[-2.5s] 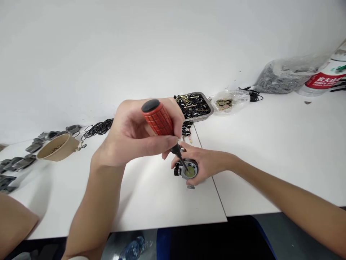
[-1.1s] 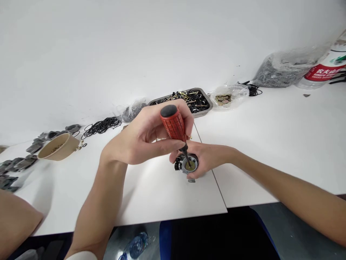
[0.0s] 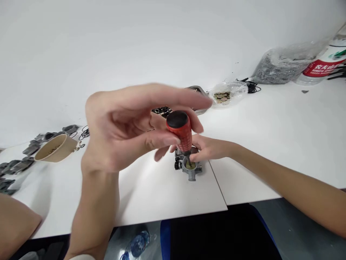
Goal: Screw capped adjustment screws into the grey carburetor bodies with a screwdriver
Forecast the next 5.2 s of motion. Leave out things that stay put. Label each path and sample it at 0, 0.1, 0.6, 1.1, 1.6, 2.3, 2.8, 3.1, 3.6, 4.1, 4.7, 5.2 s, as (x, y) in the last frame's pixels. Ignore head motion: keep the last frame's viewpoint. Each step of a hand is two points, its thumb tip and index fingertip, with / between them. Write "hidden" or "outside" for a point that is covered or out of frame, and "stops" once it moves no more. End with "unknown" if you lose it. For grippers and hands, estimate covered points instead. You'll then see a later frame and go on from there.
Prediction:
left hand: (188, 137)/(217, 103) (185, 138)/(218, 124) (185, 146)/(211, 116) (183, 130)/(212, 103) (191, 150)/(212, 126) (186, 141)/(211, 118) (184, 132)/(209, 118) (184, 130)/(208, 104) (190, 138)/(212, 116) (186, 141)/(212, 127) (179, 137)/(202, 127) (183, 139)/(206, 112)

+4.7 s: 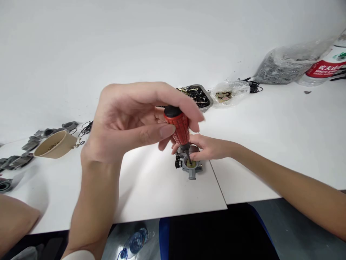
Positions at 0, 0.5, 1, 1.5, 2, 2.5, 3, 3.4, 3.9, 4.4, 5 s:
red-handled screwdriver: (181, 131) (182, 130) (184, 131) (186, 129) (188, 128) (189, 129) (187, 131) (183, 132) (182, 130) (185, 129) (186, 127)
left hand: (182, 134)/(206, 124) (186, 137)/(211, 109) (184, 131)/(214, 116) (189, 127)/(213, 105) (194, 128)/(219, 110) (192, 127)/(217, 95) (192, 129)/(220, 112) (199, 139)/(215, 115) (193, 134)/(209, 115) (185, 133)/(203, 91) (190, 132)/(196, 95)

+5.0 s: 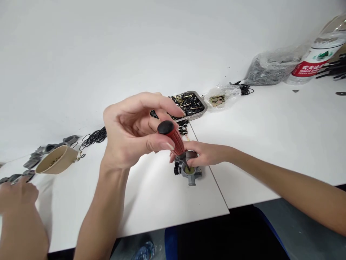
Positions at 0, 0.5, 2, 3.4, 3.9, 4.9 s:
red-handled screwdriver: (175, 141) (172, 141) (176, 133) (175, 146) (169, 144) (163, 151)
left hand: (178, 146)/(182, 112) (174, 138)/(179, 116) (181, 133)/(184, 114) (193, 118)/(167, 146) (188, 116)/(184, 142) (178, 117)/(170, 148)
right hand: (189, 164)/(172, 161) (190, 165)/(172, 163) (190, 166)/(172, 165) (189, 166)/(171, 164) (189, 166)/(179, 168) (185, 168)/(179, 165)

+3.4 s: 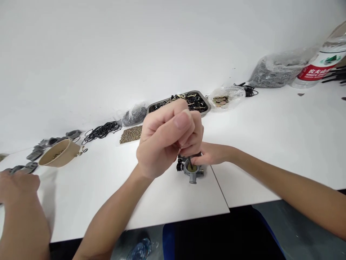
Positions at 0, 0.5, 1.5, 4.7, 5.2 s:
red-handled screwdriver: (185, 141) (178, 139) (172, 145) (173, 145) (173, 142)
left hand: (206, 114)/(176, 141) (199, 112)/(192, 138) (191, 112)/(178, 143) unknown
right hand: (192, 164)/(173, 161) (191, 164)/(182, 165) (187, 166)/(181, 163) unknown

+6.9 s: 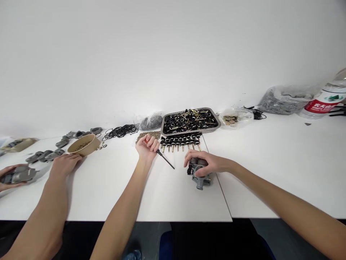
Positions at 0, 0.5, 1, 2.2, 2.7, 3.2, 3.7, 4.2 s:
right hand: (195, 177)/(186, 168) (199, 187)/(186, 161) (202, 178)/(189, 172) (204, 171)/(189, 172) (202, 166)/(203, 169) (209, 172)/(206, 177) (214, 173)/(208, 182) (199, 180)/(196, 176)

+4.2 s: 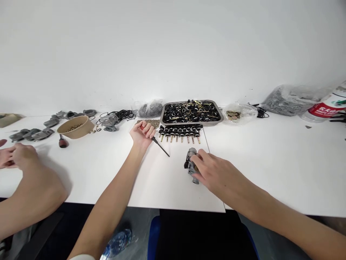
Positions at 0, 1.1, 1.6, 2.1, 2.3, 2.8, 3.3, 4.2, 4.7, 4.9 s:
red-handled screwdriver: (154, 139) (153, 140) (151, 141) (148, 135) (147, 133) (150, 140) (150, 139) (151, 138) (154, 138) (155, 135)
grey carburetor body: (110, 121) (110, 121) (110, 121) (110, 121) (110, 122) (110, 124) (101, 113) (193, 146) stops

